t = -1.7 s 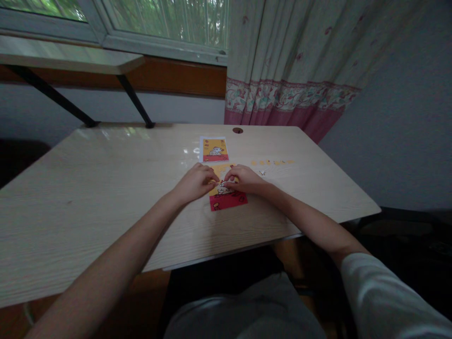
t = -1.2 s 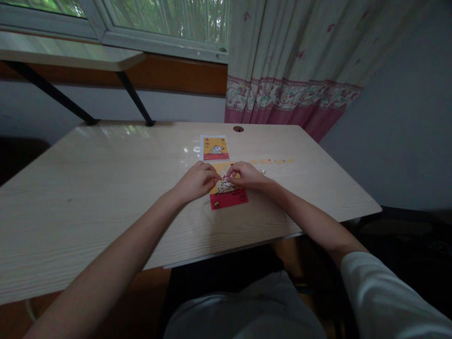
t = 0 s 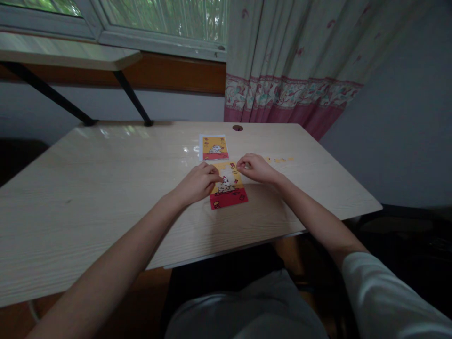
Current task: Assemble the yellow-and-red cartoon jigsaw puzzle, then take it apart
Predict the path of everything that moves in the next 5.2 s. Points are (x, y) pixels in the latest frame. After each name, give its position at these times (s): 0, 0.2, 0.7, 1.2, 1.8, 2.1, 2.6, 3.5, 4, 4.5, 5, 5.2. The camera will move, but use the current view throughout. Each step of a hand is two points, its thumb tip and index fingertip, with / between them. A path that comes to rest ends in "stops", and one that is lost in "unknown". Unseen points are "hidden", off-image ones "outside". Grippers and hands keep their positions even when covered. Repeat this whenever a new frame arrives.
white patterned puzzle piece: hidden hidden (250, 169) (250, 169) (249, 170) (250, 171) (243, 171) (230, 177) (230, 179) (230, 179) hidden hidden
left hand: (214, 181)/(223, 182) (215, 181)/(225, 181) (208, 178)/(219, 179) (215, 181)/(223, 181) (216, 184)/(226, 184) (208, 176)/(216, 177) (210, 178)/(220, 179) (212, 180)/(221, 181) (217, 181)/(227, 181) (218, 182)/(228, 181) (203, 173)/(207, 172) (205, 174)/(206, 171)
right hand: (238, 168)/(237, 170) (241, 166)/(240, 167) (254, 159)/(253, 160) (263, 158)/(261, 160) (252, 172)/(252, 170) (253, 173)/(253, 172) (246, 173)/(245, 172) (232, 176)/(230, 178) (232, 176)/(231, 176) (234, 175)/(234, 174) (264, 170)/(262, 168) (266, 174)/(262, 169)

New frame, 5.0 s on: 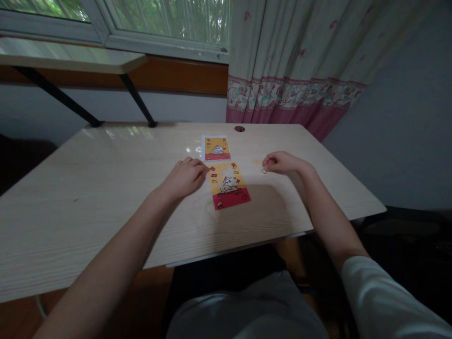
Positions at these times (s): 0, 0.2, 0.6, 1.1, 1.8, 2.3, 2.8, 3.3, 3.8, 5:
white patterned puzzle piece: (264, 170) (265, 170) (263, 171) (242, 172) (230, 171) (229, 168) (229, 171) (230, 170) (234, 176) (233, 179)
left hand: (205, 173)/(209, 172) (207, 174)/(208, 172) (208, 176)/(210, 170) (207, 175)/(212, 169) (226, 174)/(227, 176) (225, 171)/(225, 174) (226, 173)/(227, 176) (225, 174)/(225, 176) (218, 179)/(224, 178) (223, 185)/(234, 185)
right hand: (266, 170)/(264, 168) (267, 175)/(264, 170) (265, 175)/(265, 171) (243, 173)/(244, 170) (230, 172)/(226, 168) (228, 174)/(226, 166) (230, 171)/(226, 170) (231, 175)/(230, 169) (237, 179)/(236, 174) (240, 181)/(238, 181)

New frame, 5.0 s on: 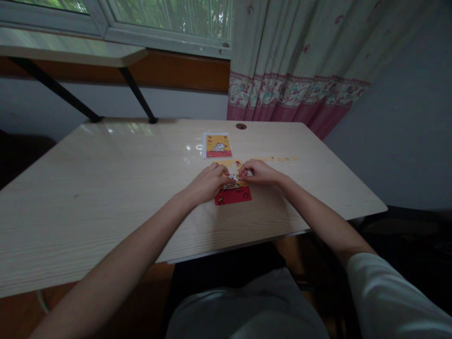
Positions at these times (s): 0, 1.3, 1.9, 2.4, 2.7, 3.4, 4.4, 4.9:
yellow puzzle piece: (287, 158) (287, 158) (287, 158) (287, 158) (289, 159) (289, 162) (231, 169) (228, 168)
left hand: (224, 183)/(235, 183) (213, 172)/(215, 166) (211, 172)/(214, 166) (209, 172)/(211, 167) (209, 172)/(211, 167) (210, 171)/(211, 166) (226, 176)/(226, 178) (223, 171)/(223, 174)
right hand: (241, 179)/(239, 178) (234, 182)/(239, 174) (270, 158)/(266, 159) (289, 161)/(286, 159) (290, 162)/(288, 160) (287, 165)/(288, 163) (229, 171)/(230, 167) (230, 169)/(229, 166)

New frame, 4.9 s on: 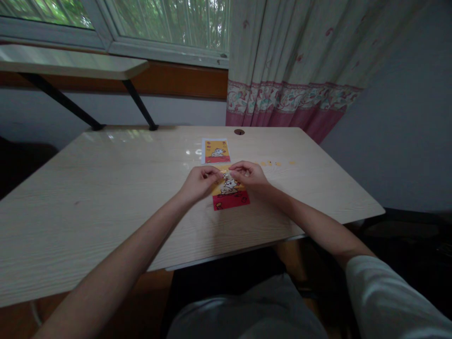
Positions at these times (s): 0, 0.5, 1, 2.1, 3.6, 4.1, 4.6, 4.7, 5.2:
yellow puzzle piece: (226, 174) (225, 175) (226, 181) (222, 187) hidden hidden hidden hidden hidden
left hand: (222, 176)/(222, 179) (221, 177)/(222, 179) (208, 174)/(208, 176) (212, 190)/(221, 192) (213, 187)/(219, 185) (216, 193)/(212, 170) (216, 200)/(212, 176) (216, 200)/(212, 176) (215, 194)/(210, 173)
right hand: (228, 174)/(228, 171) (227, 179)/(226, 174) (226, 184)/(227, 179) (223, 187)/(223, 184) (235, 188)/(229, 177) (242, 185)/(236, 172) (243, 189)/(238, 177) (243, 190)/(238, 177) (269, 161)/(266, 160)

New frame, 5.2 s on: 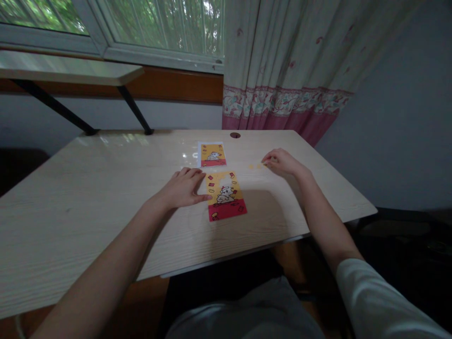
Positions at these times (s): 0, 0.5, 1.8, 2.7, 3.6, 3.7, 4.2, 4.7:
yellow puzzle piece with red mark: (266, 165) (267, 166) (223, 176) (228, 183) (224, 185) (224, 184) (224, 185) hidden
left hand: (211, 198)/(206, 176) (210, 198)/(205, 177) (216, 177)/(216, 180) (211, 183)/(214, 184) (212, 188)/(220, 187) (213, 188)/(220, 188) (211, 188)/(221, 188) (207, 186)/(216, 185)
right hand: (265, 163)/(262, 163) (268, 168)/(266, 167) (227, 175)/(226, 174) (229, 184)/(229, 185) (228, 184)/(227, 183) (228, 184)/(227, 182) (227, 183)/(228, 181) (252, 164)/(250, 165)

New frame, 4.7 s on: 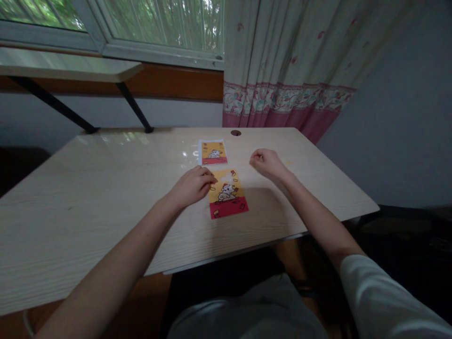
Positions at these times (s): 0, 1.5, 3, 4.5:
yellow puzzle piece: hidden (240, 174) (231, 177) hidden
right hand: (253, 162)/(251, 163) (240, 172)/(241, 170) (232, 177)/(232, 178) (245, 162)/(246, 160)

